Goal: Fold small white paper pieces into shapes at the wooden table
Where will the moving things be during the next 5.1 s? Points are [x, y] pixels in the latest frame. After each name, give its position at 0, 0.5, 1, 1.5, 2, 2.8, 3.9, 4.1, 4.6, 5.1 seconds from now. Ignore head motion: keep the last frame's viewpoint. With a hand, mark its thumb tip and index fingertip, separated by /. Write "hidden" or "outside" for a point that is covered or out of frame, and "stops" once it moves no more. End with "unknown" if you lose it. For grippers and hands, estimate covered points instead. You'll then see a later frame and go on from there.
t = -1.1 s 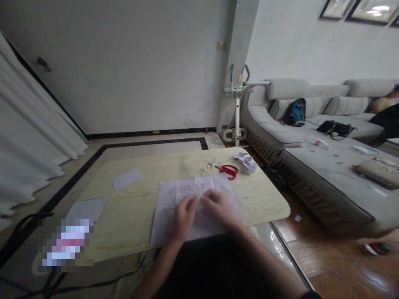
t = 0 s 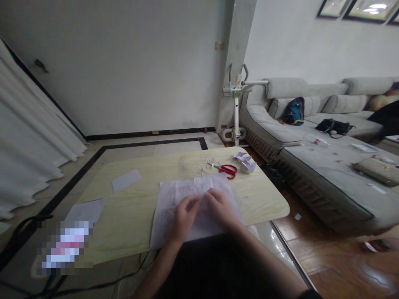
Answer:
small white folded paper piece: [203, 196] [201, 200] [200, 196] [199, 199] [196, 201] [195, 200] [196, 203] [195, 203] [199, 201] [200, 201]
right hand: [206, 195]/[209, 203] [207, 194]/[203, 195] [203, 196]/[201, 196] [201, 197]/[206, 199] [203, 196]/[204, 200] [203, 196]/[204, 201] [204, 197]/[205, 202] [203, 197]/[203, 200] [204, 199]/[203, 199] [205, 198]/[207, 204]

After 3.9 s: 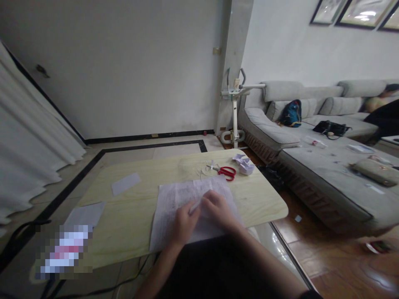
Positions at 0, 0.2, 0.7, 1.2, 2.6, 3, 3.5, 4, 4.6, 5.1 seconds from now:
small white folded paper piece: [196, 205] [195, 206] [199, 204] [200, 203] [202, 203] stops
left hand: [201, 205]/[202, 205] [199, 203]/[199, 203] [197, 202]/[199, 205] [199, 202]/[200, 209] [195, 201]/[197, 205] [195, 200]/[196, 207] [194, 200]/[197, 200] [196, 203]/[197, 205] [195, 204]/[196, 215] [195, 205]/[196, 217]
right hand: [203, 199]/[204, 204] [202, 200]/[202, 202] [203, 201]/[203, 201] [204, 200]/[207, 206] [202, 206]/[203, 207] [197, 205]/[201, 208] [201, 209]/[202, 209] [204, 205]/[207, 206] stops

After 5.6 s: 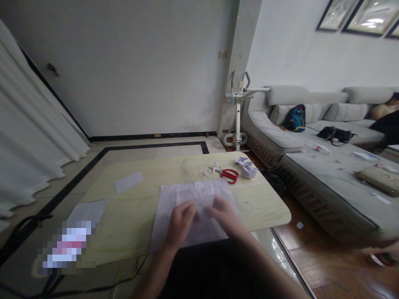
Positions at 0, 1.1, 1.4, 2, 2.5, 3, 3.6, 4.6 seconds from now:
small white folded paper piece: [204, 203] [207, 202] [207, 202] [207, 207] [206, 210] [203, 210] [201, 213] [202, 213]
left hand: [196, 204]/[198, 218] [199, 205]/[200, 212] [200, 205]/[201, 211] [199, 209]/[201, 213] [197, 209]/[200, 212] [196, 210]/[198, 213] [200, 213]/[203, 212] [198, 214]/[199, 217]
right hand: [205, 208]/[204, 208] [203, 207]/[205, 210] [203, 207]/[204, 209] [206, 208]/[204, 208] [205, 208]/[206, 211] [203, 209]/[203, 213] [208, 210]/[207, 214] [207, 212]/[208, 217]

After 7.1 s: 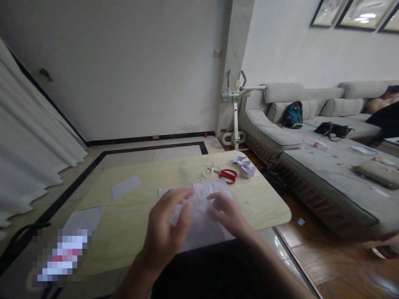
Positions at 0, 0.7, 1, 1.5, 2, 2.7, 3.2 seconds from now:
small white folded paper piece: [211, 203] [205, 214] [205, 214] [201, 211] [203, 212] [205, 210] [201, 209]
left hand: [184, 205]/[185, 192] [197, 207]/[200, 207] [197, 208]/[201, 206] [201, 216]/[200, 202] [198, 212]/[199, 211] [198, 209]/[198, 209] [197, 207]/[194, 201]
right hand: [210, 209]/[208, 202] [201, 223]/[197, 208] [203, 219]/[198, 209] [205, 215]/[204, 211] [208, 216]/[205, 211] [208, 207]/[207, 210] [204, 207]/[203, 208]

